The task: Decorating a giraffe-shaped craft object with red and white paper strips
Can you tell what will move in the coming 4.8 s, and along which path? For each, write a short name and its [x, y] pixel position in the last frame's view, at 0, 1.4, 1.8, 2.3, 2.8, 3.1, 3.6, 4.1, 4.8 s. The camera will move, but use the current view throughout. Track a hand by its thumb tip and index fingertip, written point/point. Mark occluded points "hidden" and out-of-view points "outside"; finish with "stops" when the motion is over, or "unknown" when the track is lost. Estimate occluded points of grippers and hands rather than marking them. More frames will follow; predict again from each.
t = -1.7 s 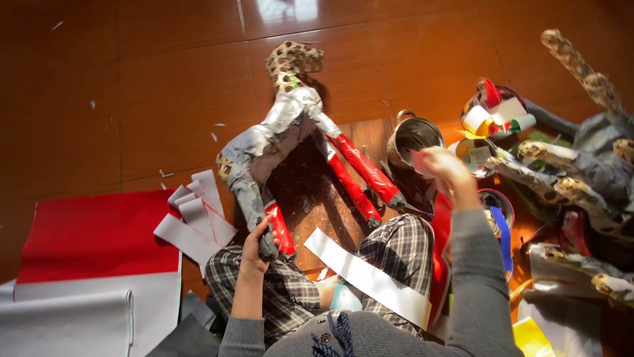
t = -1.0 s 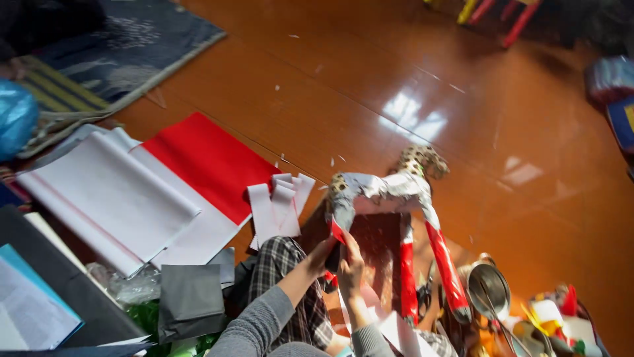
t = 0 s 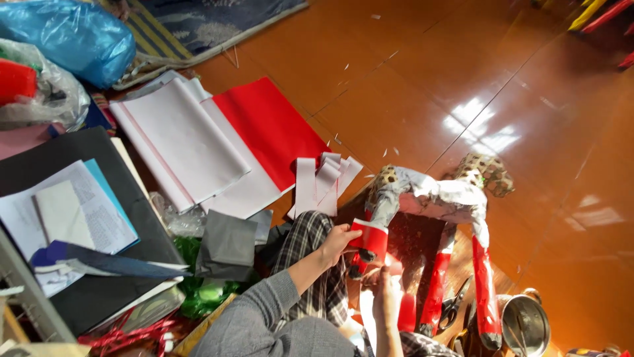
paper-covered giraffe figure: [434, 196] [424, 206] [431, 207] [431, 206] [441, 206] [452, 200] [440, 196] stops
red paper strip with white back: [369, 238] [388, 251] [389, 250] [389, 252] [374, 244] [370, 237] [363, 231] [369, 225] [362, 224]
left hand: [361, 231]/[360, 234] [361, 242]/[358, 243] [374, 236]/[376, 238] [380, 252]/[377, 243] [387, 254]/[370, 222] [346, 235]/[345, 239] [362, 253]/[363, 240] [364, 246]/[362, 233] [363, 217]/[347, 195]
right hand: [389, 266]/[373, 284] [397, 257]/[397, 261] [396, 261]/[395, 264] [368, 253]/[368, 247] [368, 241]/[369, 244] [370, 238]/[370, 243] [368, 224]/[366, 230] [390, 243]/[382, 227] [384, 234]/[376, 226]

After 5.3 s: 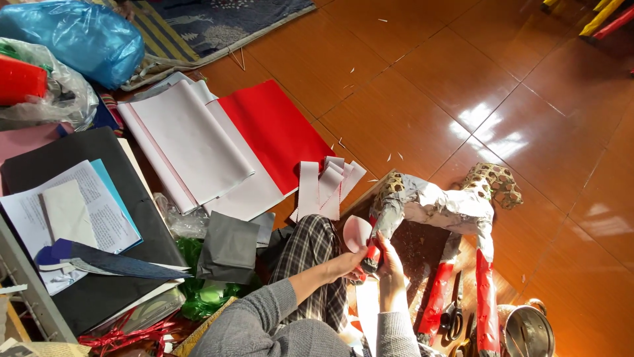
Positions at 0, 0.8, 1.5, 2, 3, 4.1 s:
red paper strip with white back: [361, 238] [374, 203] [404, 255] [408, 267] [409, 237] [370, 217]
left hand: [367, 245]/[365, 261] [446, 219]/[446, 211] [392, 252]/[382, 240] [392, 261]/[379, 236] [390, 241]/[367, 210] [371, 205]/[362, 185]
right hand: [380, 230]/[376, 237] [372, 250]/[385, 235] [416, 262]/[411, 269] [365, 232]/[369, 244] [391, 240]/[386, 246] [380, 218]/[383, 216]

